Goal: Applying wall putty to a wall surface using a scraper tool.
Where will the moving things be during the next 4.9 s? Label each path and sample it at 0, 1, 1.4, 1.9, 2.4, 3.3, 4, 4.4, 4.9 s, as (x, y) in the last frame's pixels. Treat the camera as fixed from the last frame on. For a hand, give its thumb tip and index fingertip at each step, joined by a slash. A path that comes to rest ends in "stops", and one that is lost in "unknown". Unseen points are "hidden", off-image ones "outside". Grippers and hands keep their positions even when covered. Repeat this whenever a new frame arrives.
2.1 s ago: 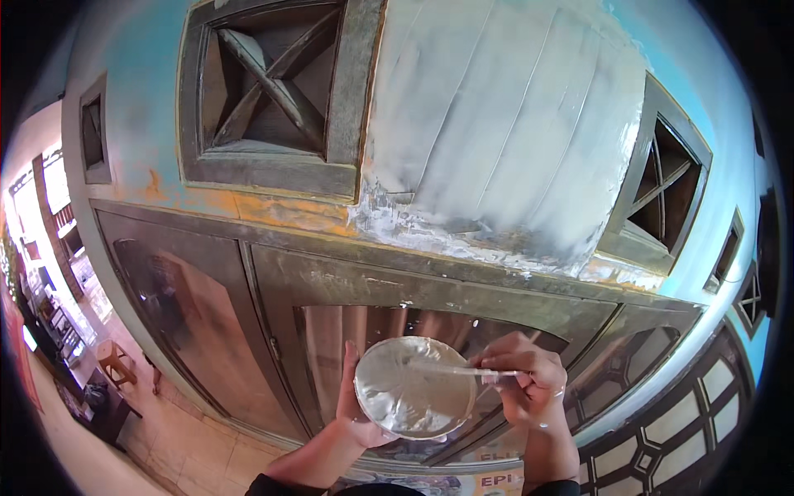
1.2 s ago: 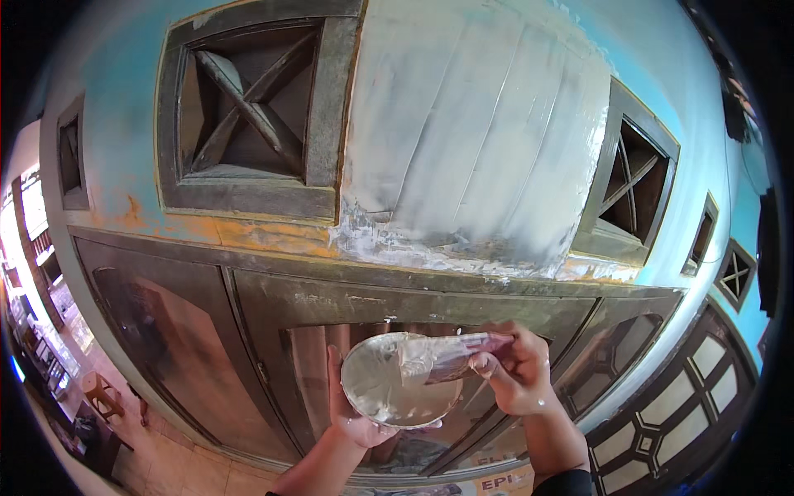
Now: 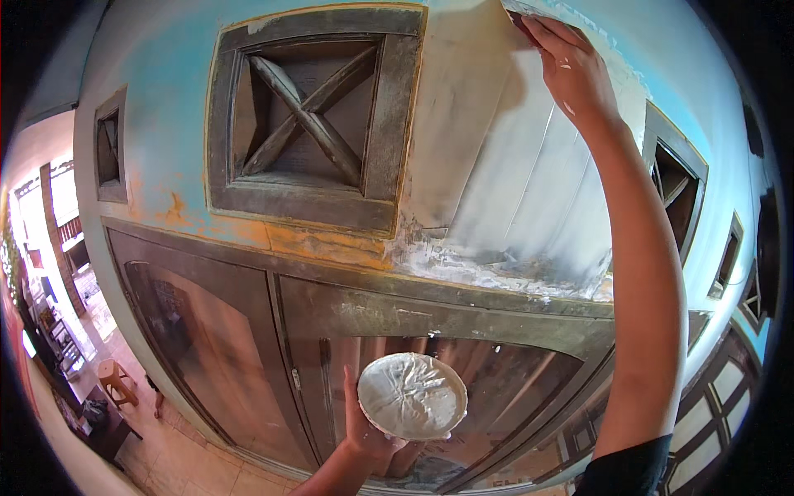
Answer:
round bowl of white putty: (412, 397) (421, 399) (426, 398) (425, 397) (429, 400) (418, 401) (406, 398) (415, 404) (415, 409)
red plastic putty scraper: (527, 20) (524, 63) (522, 73) (531, 85) (527, 123) (529, 47) (502, 53) (508, 93) (502, 156)
left hand: (340, 369)/(412, 364) (360, 368)/(426, 371) (365, 366)/(430, 369) (364, 366)/(429, 366) (368, 368)/(432, 365) (363, 373)/(423, 372) (346, 375)/(408, 372) (356, 380)/(417, 378) (356, 384)/(417, 381)
right hand: (546, 42)/(524, 16) (509, 55)/(522, 44) (512, 78)/(524, 70) (521, 105)/(525, 87) (508, 158)/(511, 122) (553, 89)/(541, 58) (491, 81)/(490, 52) (496, 124)/(494, 89) (492, 197)/(486, 153)

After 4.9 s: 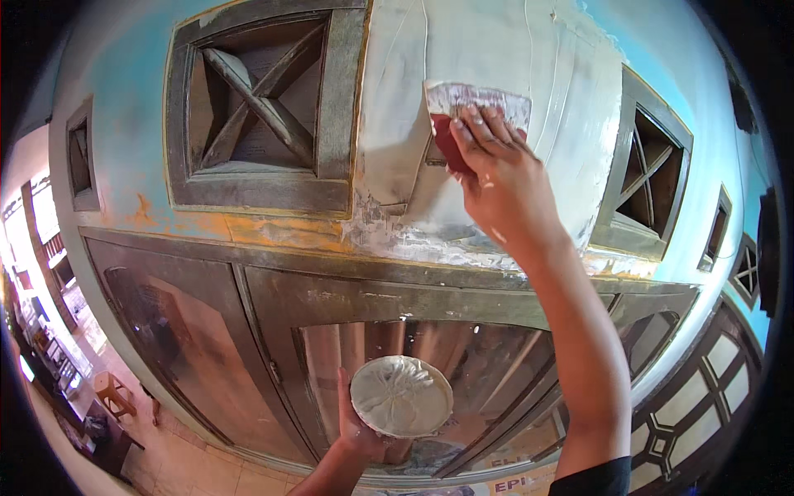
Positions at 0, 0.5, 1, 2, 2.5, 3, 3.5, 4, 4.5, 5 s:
round bowl of white putty: (401, 397) (403, 401) (393, 394) (402, 400) (392, 403) (382, 402) (386, 396) (393, 397) (388, 406) (370, 411)
red plastic putty scraper: (475, 124) (469, 170) (548, 3) (501, 152) (483, 197) (501, 62) (484, 118) (465, 194) (484, 149) (480, 155)
left hand: (338, 373)/(401, 367) (341, 374)/(403, 367) (327, 371)/(394, 364) (333, 376)/(395, 363) (325, 378)/(390, 371) (311, 379)/(374, 368) (315, 372)/(379, 359) (328, 371)/(391, 365) (320, 381)/(386, 372) (304, 389)/(367, 380)
right hand: (466, 168)/(458, 121) (506, 203)/(483, 158) (533, 21)/outside (474, 193)/(482, 146) (486, 225)/(477, 180) (479, 92)/(477, 54) (462, 161)/(462, 116) (447, 239)/(440, 194) (507, 188)/(489, 140) (475, 193)/(462, 154)

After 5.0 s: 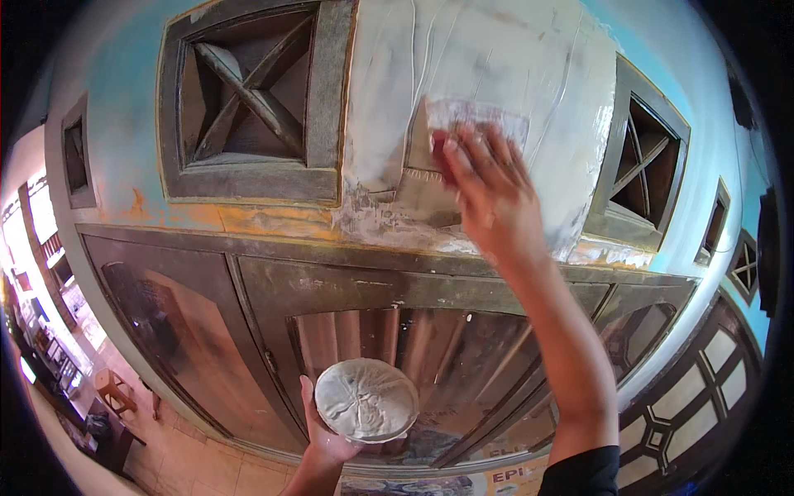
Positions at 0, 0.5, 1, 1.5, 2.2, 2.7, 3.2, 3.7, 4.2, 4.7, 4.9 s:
round bowl of white putty: (366, 401) (365, 409) (366, 411) (359, 408) (381, 412) (389, 407) (408, 396) (420, 390) (432, 393) (439, 407) (434, 406)
red plastic putty scraper: (474, 141) (499, 63) (439, 249) outside (410, 226) outside (529, 4) (521, 35) (500, 104) (466, 241) (496, 120)
left hand: (300, 378)/(362, 369) (295, 387)/(358, 377) (299, 387)/(363, 379) (289, 390)/(351, 377) (315, 387)/(380, 379) (323, 381)/(385, 376) (335, 372)/(396, 362) (353, 362)/(416, 354) (372, 363)/(430, 362) (377, 377)/(431, 375) (368, 380)/(431, 372)
right hand: (470, 179)/(455, 140) (510, 104)/(486, 65) (435, 286)/(413, 251) outside (415, 264)/(394, 228) outside (518, 21)/outside (502, 64)/(505, 31) (493, 149)/(487, 100) (468, 287)/(456, 242) (522, 154)/(497, 106)

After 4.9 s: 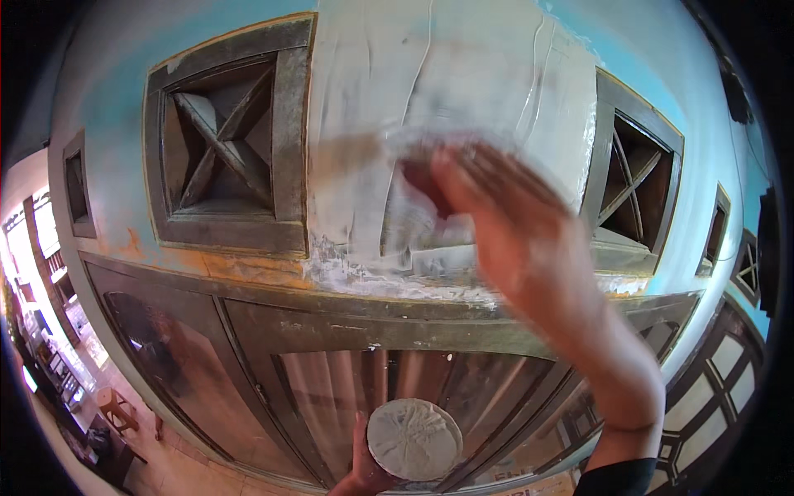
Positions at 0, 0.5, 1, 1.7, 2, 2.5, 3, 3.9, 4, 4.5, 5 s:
round bowl of white putty: (414, 440) (400, 441) (395, 443) (388, 446) (401, 449) (411, 443) (415, 440) (427, 440) (428, 442) (422, 446) (398, 444)
red plastic putty scraper: (447, 169) (441, 116) (429, 179) (421, 112) (405, 295) (549, 17) (535, 64) (513, 181) (504, 214) (496, 256) (509, 43)
left hand: (350, 414)/(411, 407) (332, 418)/(396, 412) (332, 422)/(392, 415) (321, 424)/(380, 416) (340, 423)/(398, 418) (348, 417)/(410, 411) (352, 417)/(402, 411) (371, 409)/(429, 411) (370, 411)/(427, 411) (363, 418)/(419, 415) (330, 421)/(390, 412)
right hand: (479, 201)/(446, 155) (437, 159)/(423, 120) (468, 206)/(444, 167) (424, 155)/(408, 116) (423, 325)/(400, 293) (562, 40)/(554, 20) (527, 94)/(528, 59) (501, 227)/(504, 180) (496, 258)/(495, 215) (516, 284)/(502, 250) (524, 70)/(505, 40)

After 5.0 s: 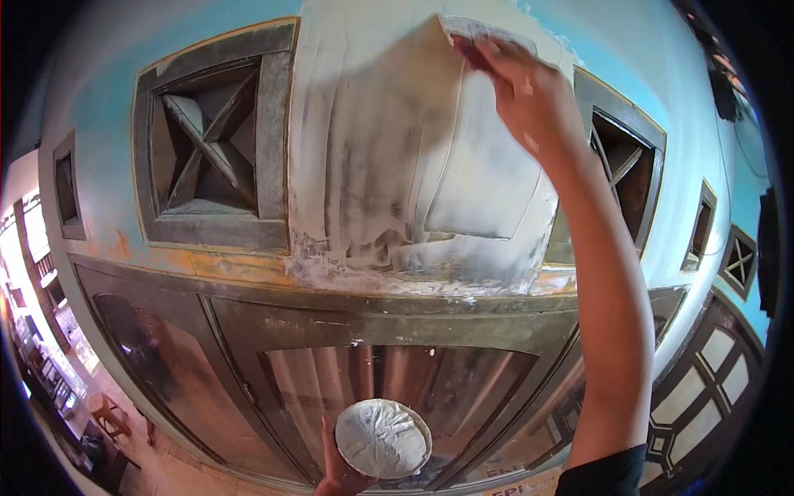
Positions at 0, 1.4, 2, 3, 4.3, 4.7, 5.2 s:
round bowl of white putty: (383, 439) (395, 441) (397, 447) (332, 420) (333, 411) (343, 411) (353, 415)
red plastic putty scraper: (484, 43) (488, 282) (493, 100) (444, 13) (427, 53) (425, 70) (412, 147)
left hand: (316, 418)/(374, 408) (331, 423)/(389, 410) (328, 438)/(384, 414) (255, 411)/(312, 388) (268, 390)/(318, 381) (279, 390)/(327, 377) (291, 391)/(345, 383)
right hand: (499, 69)/(480, 41) (499, 319)/(484, 289) (499, 127)/(483, 97) (476, 35)/(451, 7) (419, 84)/(418, 48) (417, 101)/(412, 64) (411, 191)/(399, 144)

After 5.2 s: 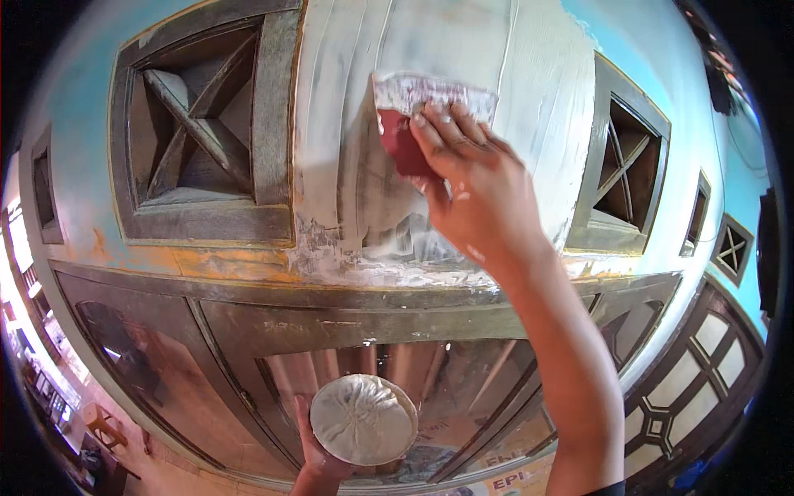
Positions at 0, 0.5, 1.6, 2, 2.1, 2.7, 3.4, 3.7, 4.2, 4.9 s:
round bowl of white putty: (363, 420) (363, 426) (334, 436) (331, 437) (328, 433) (325, 433) (356, 421) (352, 402) (376, 380) (378, 408)
red plastic putty scraper: (431, 122) (416, 245) outside (424, 211) (413, 237) (426, 25) outside (429, 96) (501, 5) (466, 289)
left hand: (293, 399)/(352, 386) (295, 405)/(356, 392) (258, 418)/(325, 401) (258, 418)/(317, 405) (256, 415)/(313, 400) (256, 418)/(313, 402) (276, 398)/(347, 389) (258, 374)/(337, 355) (261, 356)/(351, 326) (259, 406)/(328, 365)
right hand: (428, 171)/(417, 118) (415, 289)/(402, 246) outside (447, 249)/(413, 218) (447, 255)/(410, 224) (447, 55)/(417, 24) outside (452, 129)/(418, 97) (535, 26)/(509, 5) (492, 322)/(463, 303)

